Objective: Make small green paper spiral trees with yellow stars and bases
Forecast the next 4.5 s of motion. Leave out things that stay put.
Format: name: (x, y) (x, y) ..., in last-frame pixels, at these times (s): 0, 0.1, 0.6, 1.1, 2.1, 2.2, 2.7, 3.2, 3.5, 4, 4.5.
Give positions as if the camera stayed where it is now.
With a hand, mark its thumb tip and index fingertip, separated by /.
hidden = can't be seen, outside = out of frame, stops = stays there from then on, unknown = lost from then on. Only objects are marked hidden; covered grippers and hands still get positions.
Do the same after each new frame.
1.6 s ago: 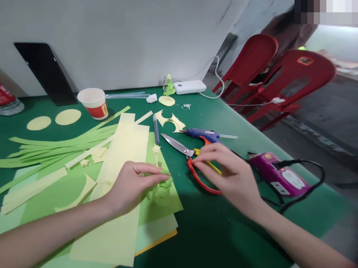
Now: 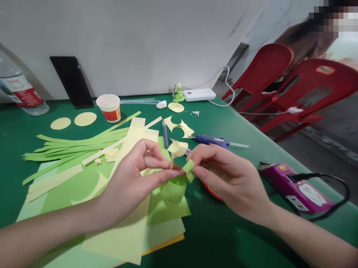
green paper spiral tree with yellow star on a stick: (176, 173) (174, 171) (175, 166) (181, 172) (187, 174) (187, 174) (186, 172) (185, 172) (185, 171) (187, 173) (187, 174)
left hand: (177, 170)/(163, 165) (178, 170)/(169, 163) (176, 165)/(176, 165) (181, 172)/(185, 173) (185, 179)/(186, 182) (185, 179)/(186, 183) (187, 180)/(189, 185) (186, 181)/(187, 185) (186, 180)/(186, 186) (186, 185)/(190, 190) (186, 186)/(191, 190)
right hand: (190, 165)/(190, 172) (190, 166)/(192, 172) (196, 168)/(195, 172) (193, 186)/(195, 181) (198, 174)/(203, 176) (199, 175)/(204, 174) (201, 169)/(205, 170) (201, 166)/(203, 168) (201, 165)/(201, 163) (187, 173)/(191, 163) (188, 171)/(190, 165)

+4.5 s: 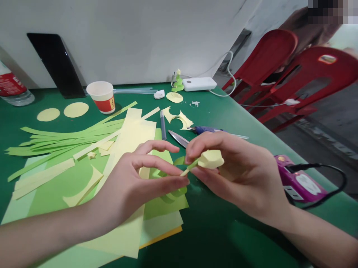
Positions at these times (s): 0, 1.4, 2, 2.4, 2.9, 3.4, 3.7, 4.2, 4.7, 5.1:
green paper spiral tree with yellow star on a stick: (187, 169) (184, 166) (178, 158) (177, 152) (185, 145) (182, 143) (190, 153) (195, 160) (192, 157) (195, 170)
left hand: (185, 181)/(192, 187) (186, 177)/(190, 182) (181, 164)/(183, 172) (164, 148)/(169, 142) (177, 168)/(182, 171) (177, 165)/(176, 167) (182, 175)/(182, 180) (184, 180)/(183, 188) (184, 175)/(188, 181) (178, 171)/(185, 175)
right hand: (188, 165)/(191, 159) (187, 167)/(187, 159) (177, 167)/(176, 172) (177, 167)/(176, 170) (182, 162)/(182, 161) (186, 155)/(185, 153) (201, 153)/(208, 134) (199, 158)/(210, 153) (198, 160)/(208, 148) (207, 190)/(219, 182)

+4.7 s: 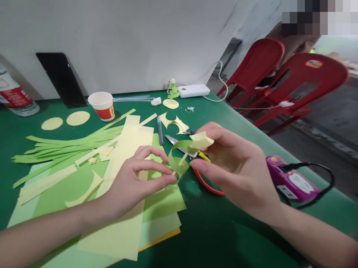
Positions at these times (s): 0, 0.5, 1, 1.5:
green paper spiral tree with yellow star on a stick: (182, 159) (184, 170) (178, 173) (179, 196)
left hand: (177, 176)/(180, 181) (172, 173)/(178, 176) (169, 172)/(177, 176) (175, 189)/(179, 191)
right hand: (187, 161)/(194, 150) (194, 186)/(197, 177) (196, 157)/(199, 151) (201, 180)/(197, 164)

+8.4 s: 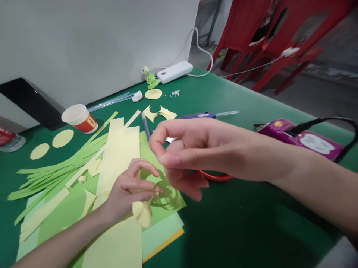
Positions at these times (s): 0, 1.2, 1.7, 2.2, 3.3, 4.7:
right hand: (157, 161)/(165, 169) (167, 183)/(135, 186) (185, 165)/(149, 182) (159, 167)/(161, 185) (189, 81)/(195, 91) (163, 144)/(195, 132)

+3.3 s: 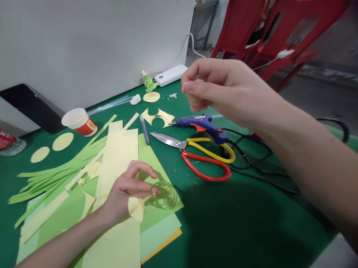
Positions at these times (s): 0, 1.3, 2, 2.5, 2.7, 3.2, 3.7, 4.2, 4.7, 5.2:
green paper spiral tree with yellow star on a stick: (156, 197) hidden (156, 196) (158, 195) (159, 195) (161, 194) (161, 194) (162, 193) (164, 189) (160, 191)
right hand: (183, 87)/(187, 97) (157, 148)/(186, 136) (168, 107)/(189, 126) (158, 97)/(177, 118) (152, 119)/(174, 129) (151, 129)/(146, 130) (150, 143)/(147, 133) (152, 132)/(144, 131) (143, 157)/(148, 147) (127, 136)/(114, 128)

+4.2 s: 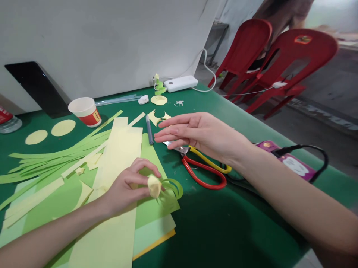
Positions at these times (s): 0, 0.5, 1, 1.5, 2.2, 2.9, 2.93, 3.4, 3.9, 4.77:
green paper spiral tree with yellow star on a stick: (166, 190) (168, 186) (165, 187) (153, 165) (156, 167) (154, 163) (154, 163) (155, 163) stops
left hand: (162, 191)/(166, 195) (161, 193)/(163, 190) (158, 193)/(161, 193) (153, 181)/(152, 181) (158, 188)/(155, 184) (157, 180)/(155, 179) (157, 180)/(156, 179) (157, 181)/(156, 179) (156, 178)/(156, 177) (156, 178)/(157, 176)
right hand: (166, 130)/(158, 128) (152, 153)/(157, 144) (135, 131)/(123, 121) (167, 152)/(168, 155) (156, 172)/(158, 174) (153, 173)/(157, 175) (153, 174)/(157, 175) (153, 174)/(158, 174) (156, 172)/(156, 173) (153, 174)/(153, 174)

